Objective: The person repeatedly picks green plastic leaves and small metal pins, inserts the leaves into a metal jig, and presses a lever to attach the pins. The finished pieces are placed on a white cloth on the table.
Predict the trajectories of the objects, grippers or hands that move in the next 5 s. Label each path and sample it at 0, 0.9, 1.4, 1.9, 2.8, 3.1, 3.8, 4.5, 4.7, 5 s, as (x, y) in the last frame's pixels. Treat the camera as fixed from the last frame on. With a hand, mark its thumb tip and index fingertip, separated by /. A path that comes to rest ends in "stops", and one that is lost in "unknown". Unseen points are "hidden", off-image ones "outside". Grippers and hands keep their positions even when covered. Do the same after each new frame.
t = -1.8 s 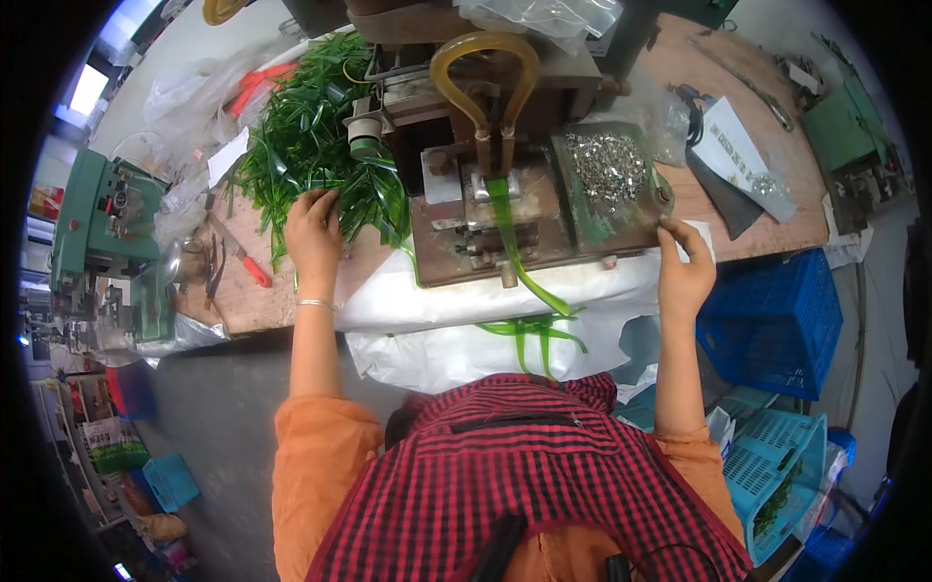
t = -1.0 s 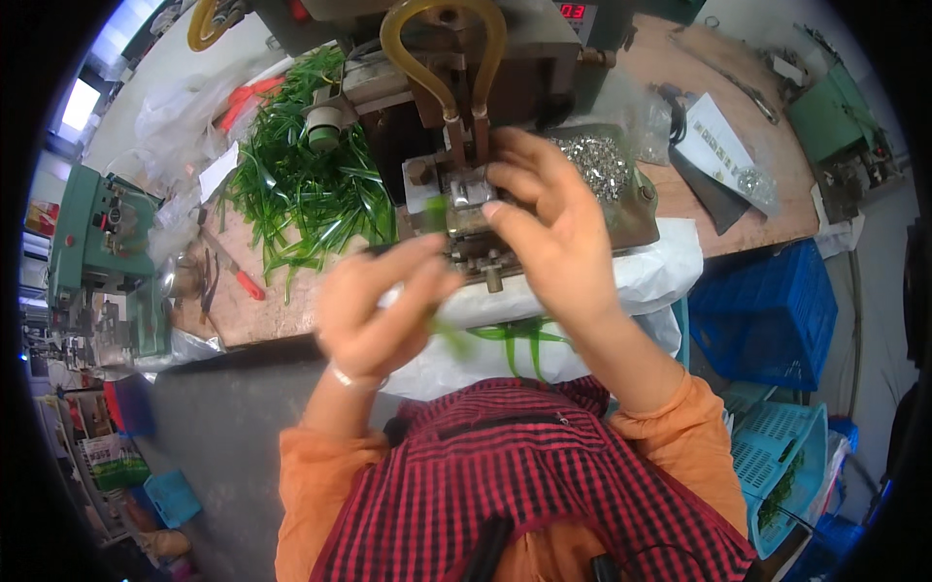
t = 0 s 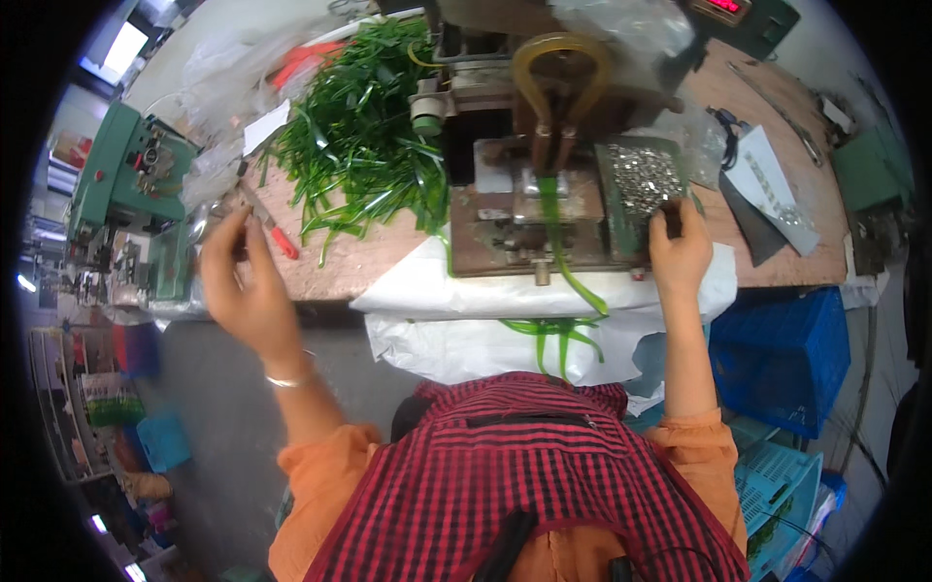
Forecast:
green plastic leaf strip: hidden hidden (363, 96) (390, 101) (554, 250) (554, 250) (554, 250) hidden hidden hidden
left hand: (248, 226)/(245, 211) (353, 182)/(349, 168) (395, 110)/(395, 98) (430, 113)/(429, 107) (377, 286)/(378, 280) (282, 113)/(268, 116) (366, 155)/(359, 158) (566, 258)/(567, 249) (563, 250)/(561, 246) (556, 266)/(561, 250)
right hand: (660, 213)/(669, 206) (625, 163)/(624, 155) (548, 165)/(566, 134) (564, 167)/(575, 129) (646, 196)/(654, 193) (640, 166)/(640, 161) (607, 165)/(613, 137) (623, 162)/(628, 117) (671, 198)/(679, 173) (648, 218)/(655, 216)

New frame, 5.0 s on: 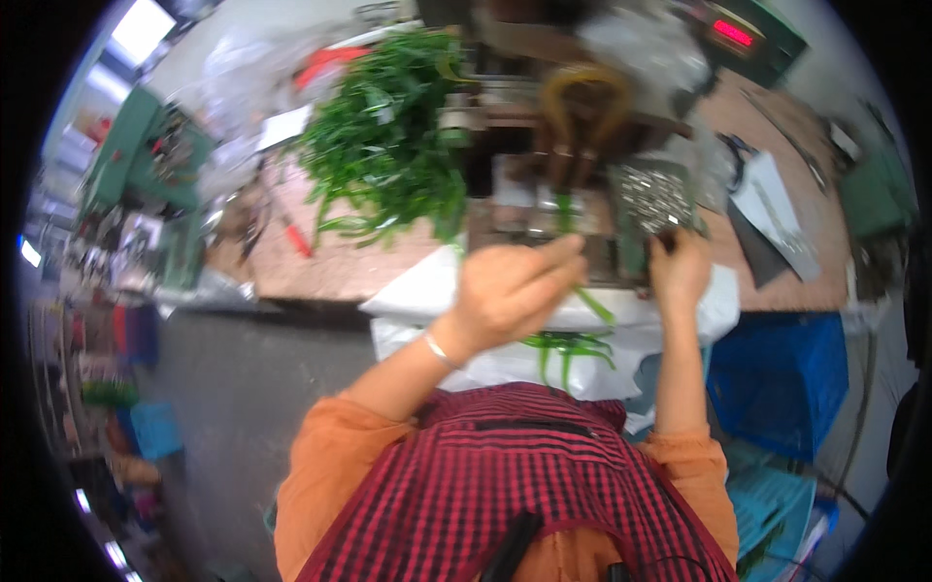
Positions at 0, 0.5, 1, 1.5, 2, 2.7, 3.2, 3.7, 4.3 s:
green plastic leaf strip: hidden hidden hidden (415, 195) (569, 270) (576, 269) (576, 269) (576, 269) hidden
left hand: (571, 281)/(577, 266) (328, 183)/(318, 184) (363, 199)/(362, 184) (407, 196)/(395, 185) (570, 271)/(570, 264) (315, 210)/(305, 198) (325, 204)/(317, 199) (393, 160)/(391, 155) (533, 235)/(546, 237)
right hand: (658, 242)/(664, 240) (667, 213)/(670, 203) (682, 263)/(684, 251) (581, 187)/(599, 164) (675, 186)/(696, 155) (667, 221)/(678, 213) (665, 211)/(675, 207) (628, 193)/(624, 180) (586, 209)/(599, 153)

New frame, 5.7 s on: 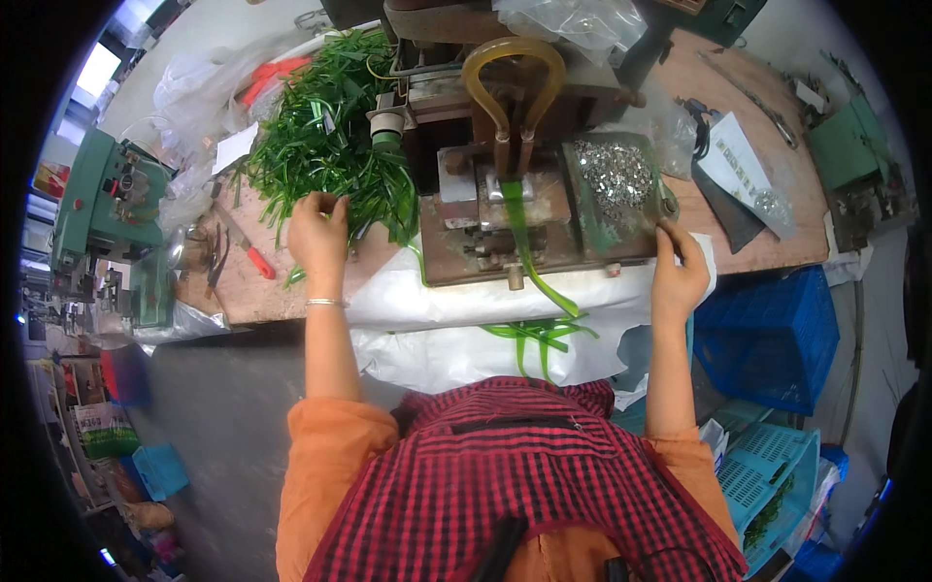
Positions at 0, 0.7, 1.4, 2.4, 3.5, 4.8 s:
green plastic leaf strip: hidden (338, 233) (523, 263) (521, 262) hidden hidden
left hand: (350, 200)/(331, 208) (376, 193)/(362, 185) (524, 247)/(528, 241) (360, 177)/(354, 168) (531, 255)/(526, 250) (365, 174)/(360, 166)
right hand: (660, 231)/(663, 218) (517, 164)/(539, 129) (624, 219)/(630, 214) (621, 216)/(619, 197) (630, 219)/(633, 205) (554, 162)/(570, 132)

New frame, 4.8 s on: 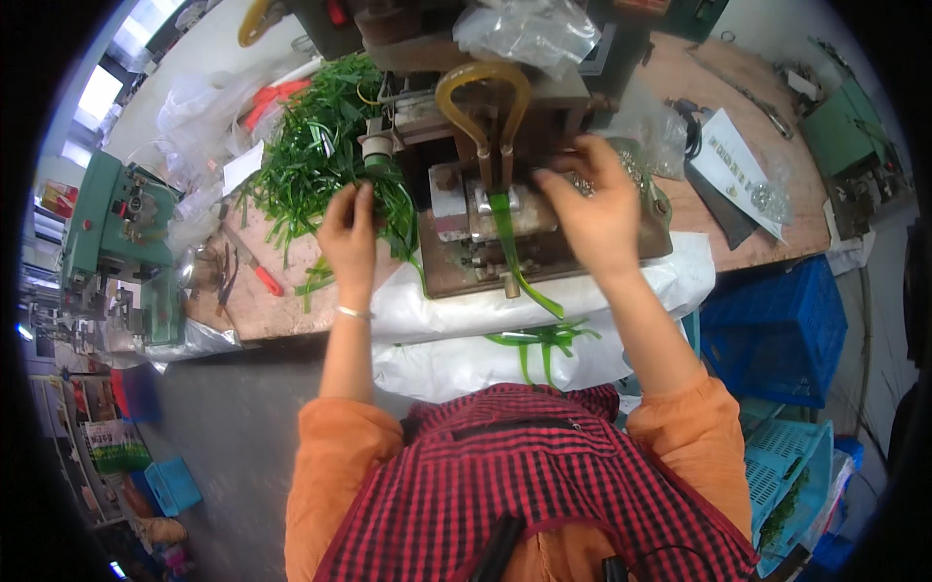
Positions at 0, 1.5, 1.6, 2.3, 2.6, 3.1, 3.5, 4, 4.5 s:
green plastic leaf strip: hidden (519, 269) (519, 269) (519, 269) (516, 271) (569, 299) hidden hidden hidden
green plastic leaf strip: hidden hidden hidden hidden (365, 231) (510, 291) (519, 281) (524, 269) (524, 269)
left hand: (367, 193)/(362, 185) (390, 316)/(389, 305) (335, 302)/(332, 294) (333, 199)/(330, 179) (353, 224)/(355, 217) (515, 278)/(510, 265) (518, 265)/(518, 259) (288, 271)/(284, 257) (328, 267)/(319, 260)
right hand: (544, 174)/(558, 144) (614, 216)/(622, 209) (618, 214)/(626, 207) (591, 203)/(594, 187) (521, 184)/(539, 157) (558, 178)/(571, 134) (612, 221)/(620, 212) (626, 197)/(630, 185) (662, 241)/(665, 232)

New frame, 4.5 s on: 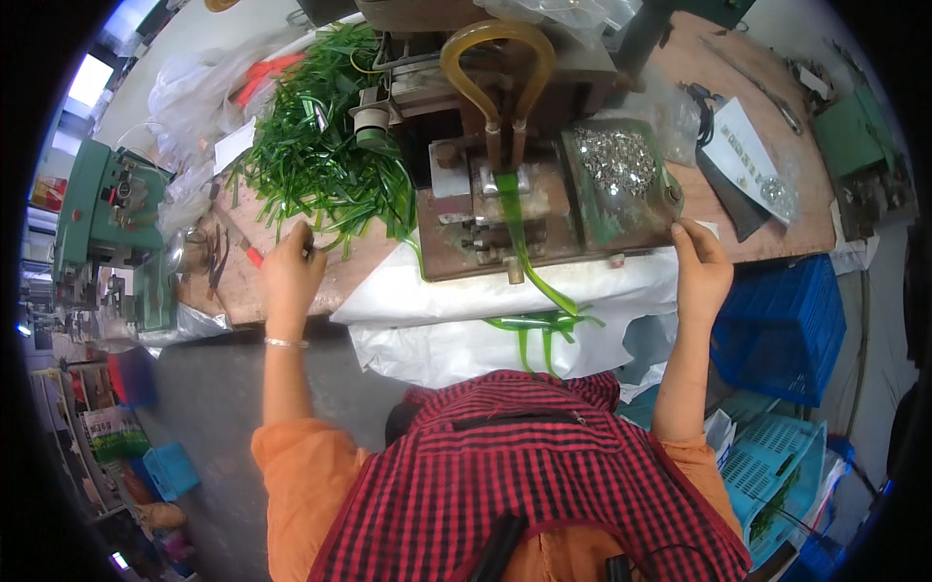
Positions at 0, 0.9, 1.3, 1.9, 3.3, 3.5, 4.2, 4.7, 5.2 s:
green plastic leaf strip: hidden (292, 138) (518, 261) (526, 253) (511, 239) hidden hidden hidden hidden
green plastic leaf strip: hidden hidden hidden hidden (318, 220) (459, 285) (516, 253) stops
left hand: (318, 249)/(309, 242) (331, 124)/(335, 119) (524, 239)/(524, 235) (382, 243)/(377, 233) (341, 202)/(335, 193) (478, 264)/(463, 247) (469, 338)/(460, 318) (341, 224)/(330, 214) (322, 189)/(303, 169)
right hand: (670, 227)/(672, 217) (511, 173)/(520, 124) (659, 174)/(670, 149) (640, 208)/(644, 199) (510, 158)/(528, 124) (519, 185)/(539, 125) (613, 175)/(626, 169) (633, 176)/(633, 163) (628, 189)/(631, 175)

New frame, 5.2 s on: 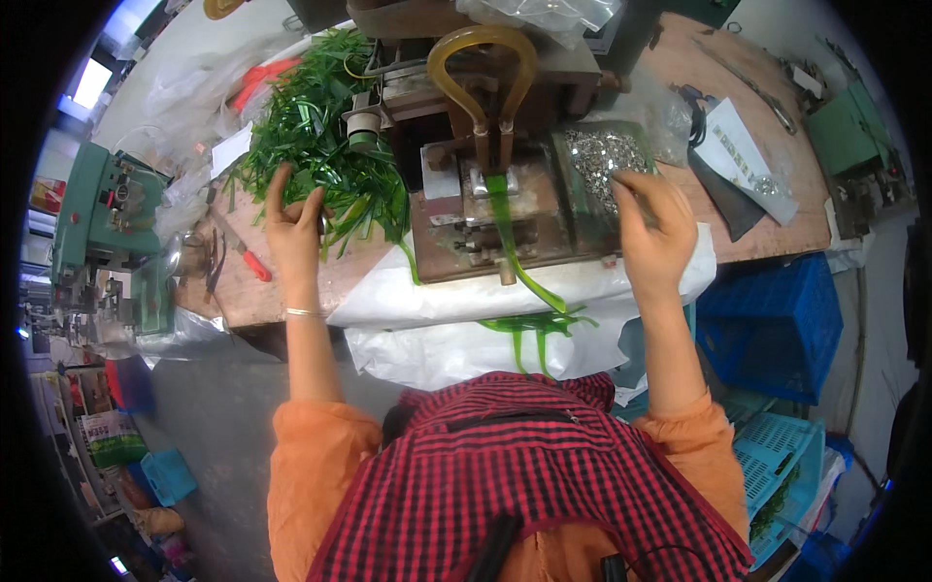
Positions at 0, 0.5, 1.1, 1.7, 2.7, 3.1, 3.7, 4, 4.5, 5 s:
green plastic leaf strip: hidden (313, 195) (507, 261) (514, 254) (514, 254) (503, 257) hidden hidden hidden hidden
green plastic leaf strip: hidden hidden hidden hidden hidden (349, 213) (503, 261) (507, 259) (522, 254) (522, 254)
left hand: (320, 193)/(301, 173) (314, 186)/(323, 174) (506, 249)/(510, 241) (407, 248)/(413, 236) (346, 191)/(340, 182) (331, 186)/(340, 189) (512, 244)/(515, 237) (511, 240)/(514, 238) (357, 210)/(356, 200) (357, 203)/(339, 207)
right hand: (619, 190)/(622, 176) (511, 159)/(534, 124) (605, 157)/(619, 114) (607, 179)/(615, 169) (636, 190)/(636, 181) (515, 158)/(522, 144) (606, 150)/(622, 103) (622, 207)/(621, 192) (622, 195)/(625, 183) (661, 229)/(666, 218)

